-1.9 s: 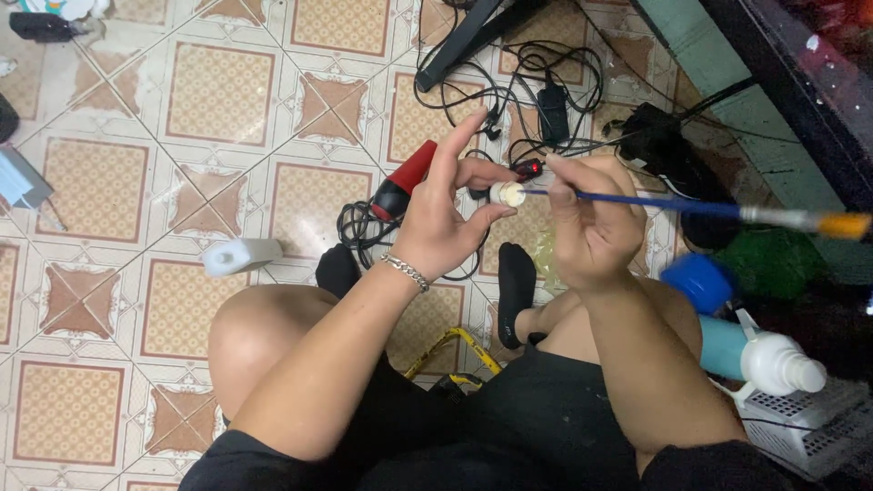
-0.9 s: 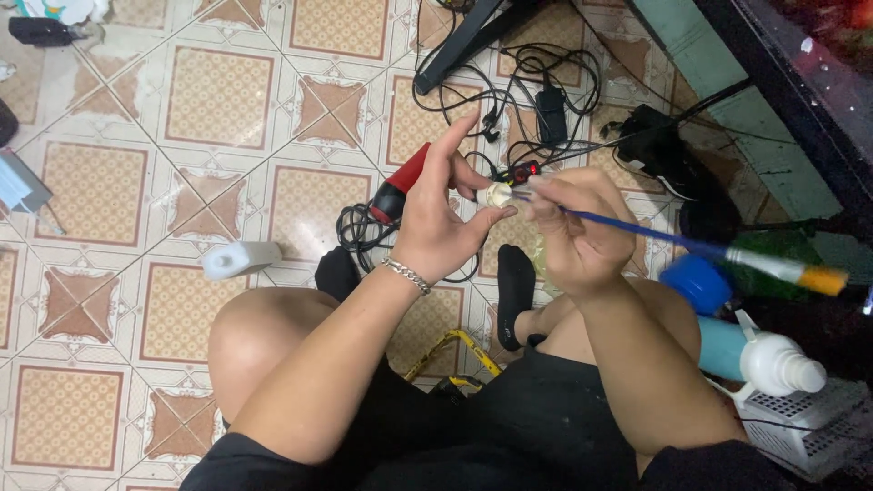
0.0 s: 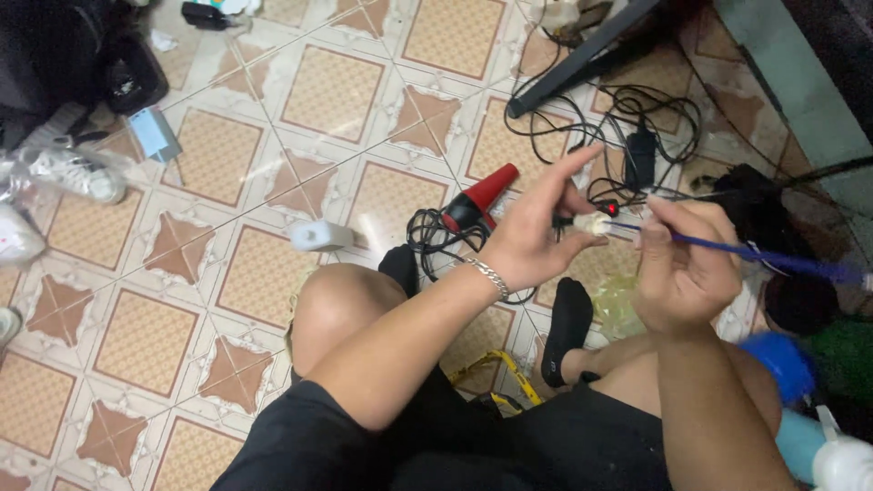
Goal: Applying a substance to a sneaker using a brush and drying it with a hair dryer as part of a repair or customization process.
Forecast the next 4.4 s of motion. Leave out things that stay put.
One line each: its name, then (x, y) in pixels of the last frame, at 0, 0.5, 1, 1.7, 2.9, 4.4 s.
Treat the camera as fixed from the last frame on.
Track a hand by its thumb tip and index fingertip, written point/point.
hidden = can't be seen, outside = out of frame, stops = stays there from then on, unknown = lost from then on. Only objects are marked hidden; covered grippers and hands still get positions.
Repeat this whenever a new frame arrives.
small jar of cream paint: (593, 224) (593, 221) (597, 217) (597, 197) outside outside
blue paintbrush with orange bristles: (750, 254) (712, 234) (755, 238) (845, 307) outside hidden
left hand: (592, 242)/(595, 146) (583, 240)/(592, 144) (594, 240)/(582, 134) (593, 220)/(544, 106) (858, 237)/outside (781, 340)/(841, 344)
right hand: (650, 219)/(652, 203) (660, 213)/(661, 199) (662, 215)/(669, 196) (743, 253)/(749, 230) outside outside

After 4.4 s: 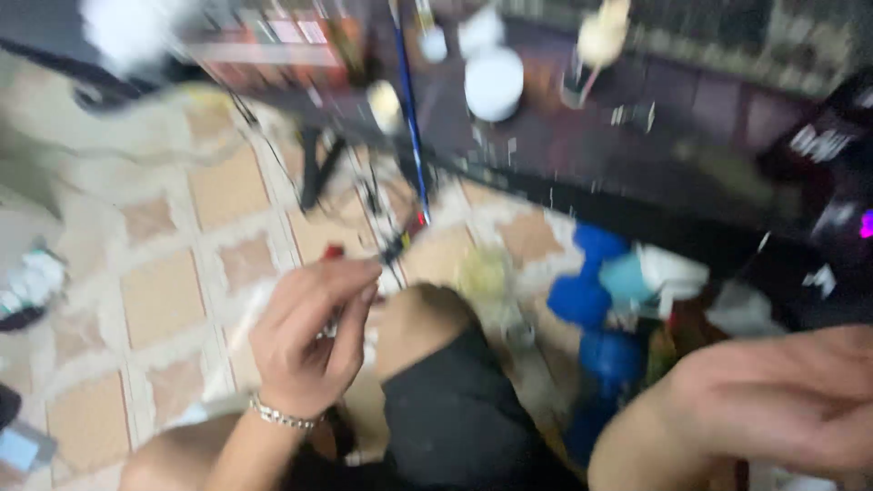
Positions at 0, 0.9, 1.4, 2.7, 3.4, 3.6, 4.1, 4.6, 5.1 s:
blue paintbrush with orange bristles: hidden outside (729, 331) (323, 231) (271, 231) (284, 220) (300, 215) (309, 216) (322, 222)
small white cotton wad: (480, 30) outside (503, 278) (317, 350) (280, 316) (284, 308) (295, 300) (297, 300) (304, 303)
black nozzle cap: (636, 116) (636, 116) (636, 116) (636, 116) outside outside outside outside outside
left hand: (365, 289)/(372, 270) outside (492, 306)/(490, 263) (305, 344)/(295, 312) (264, 313)/(263, 297) (271, 303)/(269, 288) (282, 297)/(278, 280) (286, 298)/(282, 281) (291, 301)/(287, 283)
right hand: (866, 370)/outside outside (675, 316)/(683, 281) (609, 163)/(618, 128) (702, 46)/(697, 2) outside outside outside (664, 2)/outside

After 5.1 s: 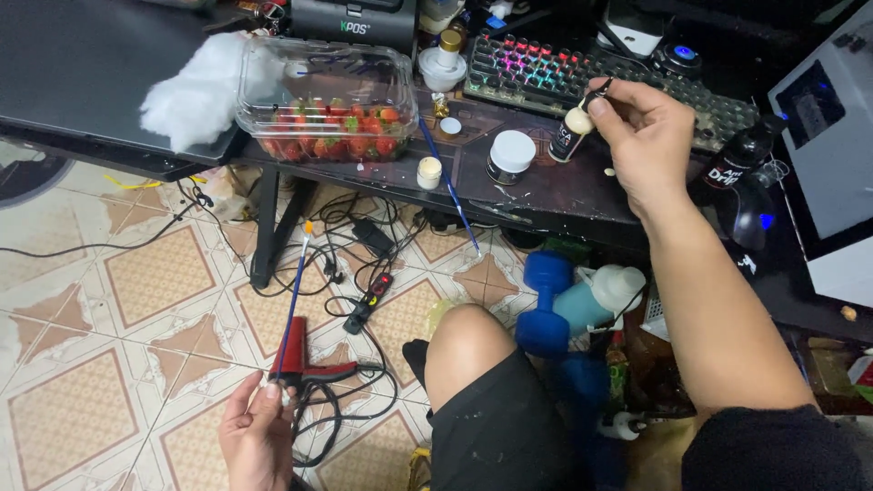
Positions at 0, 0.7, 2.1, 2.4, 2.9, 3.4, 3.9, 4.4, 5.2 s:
blue paintbrush with orange bristles: (293, 303) (240, 324) (322, 267) (333, 269) (413, 252) (199, 297) (309, 318) (426, 339) (597, 403)
small white cotton wad: (286, 394) (292, 411) (364, 439) (378, 433) (396, 414) (243, 392) (298, 398) (395, 452) (402, 472)
cream paint bottle with black label: (570, 134) (563, 156) (393, 463) (403, 427) (419, 438) (768, 294) outside outside hidden
black nozzle cap: (595, 97) (580, 119) (389, 451) (416, 404) (422, 424) (869, 295) outside outside hidden
left hand: (269, 395)/(259, 376) (277, 419)/(272, 394) (349, 452)/(336, 422) (364, 450)/(346, 419) (399, 420)/(372, 403) (250, 395)/(243, 379) (280, 404)/(267, 387) (382, 459)/(365, 431) (388, 474)/(379, 448)
right hand: (595, 109)/(596, 86) (569, 145)/(579, 108) (394, 462)/(383, 426) (413, 427)/(413, 377) (413, 436)/(421, 388) (745, 299)/(859, 279) outside (859, 331)/outside (518, 423)/(497, 410)

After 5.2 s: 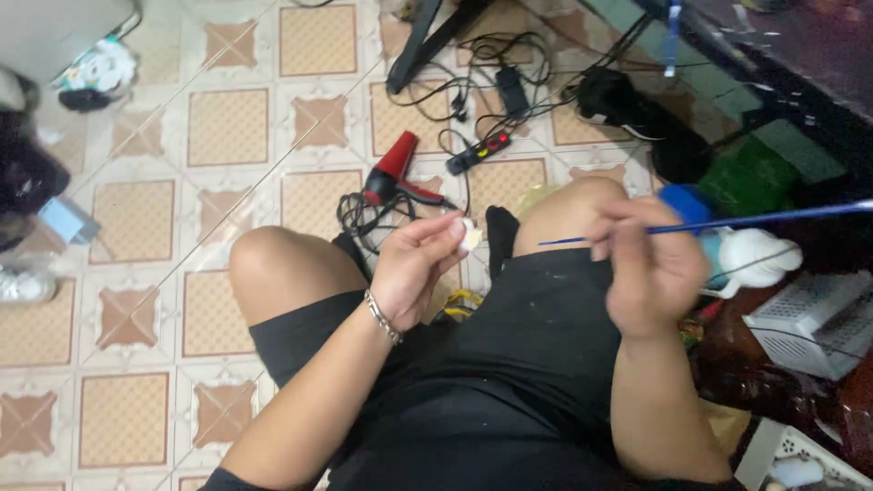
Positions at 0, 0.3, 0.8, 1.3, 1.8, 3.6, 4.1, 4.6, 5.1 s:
blue paintbrush with orange bristles: (723, 222) (532, 150) (486, 129) hidden hidden hidden hidden hidden (443, 100)
small white cotton wad: (471, 236) (413, 199) hidden hidden hidden hidden hidden hidden hidden
left hand: (462, 226)/(458, 212) (409, 201)/(402, 190) (420, 187)/(410, 184) (450, 153)/(466, 164) (366, 115)/(385, 115) (258, 196)/(220, 175) (266, 206)/(203, 196) (265, 242)/(237, 219) (280, 266)/(238, 250)
right hand: (627, 208)/(603, 202) (508, 190)/(495, 181) (476, 180)/(478, 181) (461, 193)/(457, 191) (500, 172)/(496, 162) unknown

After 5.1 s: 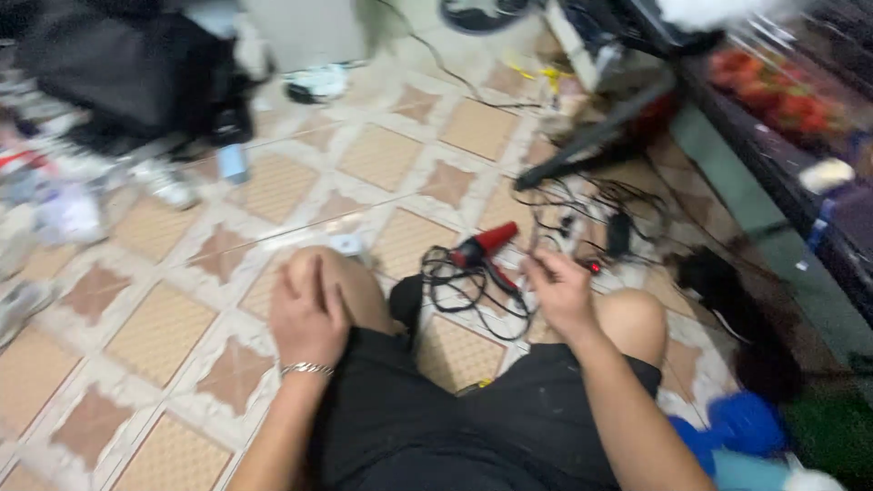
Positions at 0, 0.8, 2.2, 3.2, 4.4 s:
blue paintbrush with orange bristles: (535, 235) outside hidden hidden outside
palm-sized piece of white cotton: hidden hidden (503, 187) (558, 236) (507, 304)
small white cotton wad: hidden hidden hidden (654, 266) (533, 257)
left hand: (338, 288)/(318, 258) (438, 295)/(444, 280) (494, 210)/(461, 154) (538, 249)/(540, 238) unknown
right hand: (527, 264)/(527, 256) (631, 35)/(626, 37) (542, 186)/(539, 171) (643, 243)/(649, 242) (527, 262)/(536, 245)

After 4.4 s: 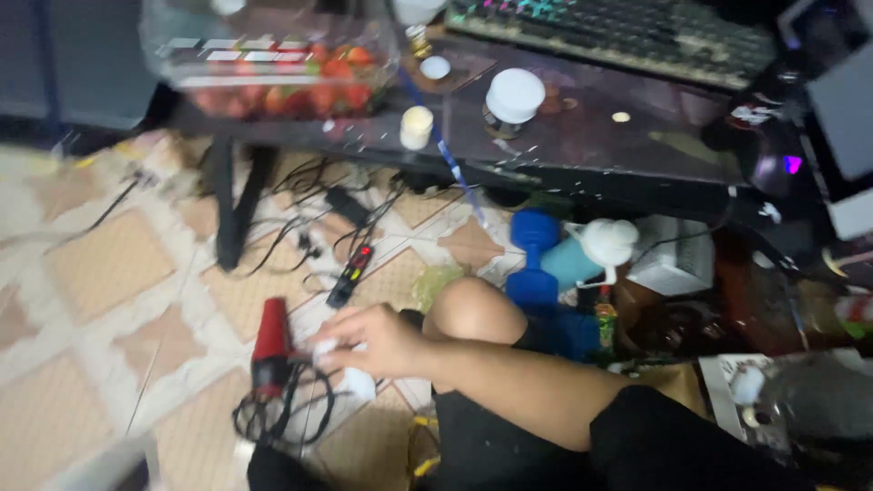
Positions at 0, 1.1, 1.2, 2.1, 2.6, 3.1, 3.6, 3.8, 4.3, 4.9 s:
white plastic squeeze bottle: hidden (230, 378) (231, 378) (238, 370) (247, 404) (250, 441) (173, 458) (164, 447) (186, 423) (225, 402)
small white cotton wad: (325, 352) (638, 92) (635, 93) (594, 108) (705, 118) (379, 326) (387, 276) (372, 298) (395, 347) (473, 278)
right hand: (327, 363)/(315, 340) (655, 94)/(655, 68) (654, 95)/(653, 67) (612, 107)/(615, 85) (701, 149)/(730, 85) (393, 333)/(373, 301) (393, 288)/(390, 267) (381, 313)/(379, 292) (393, 350)/(394, 343) (473, 283)/(475, 276)

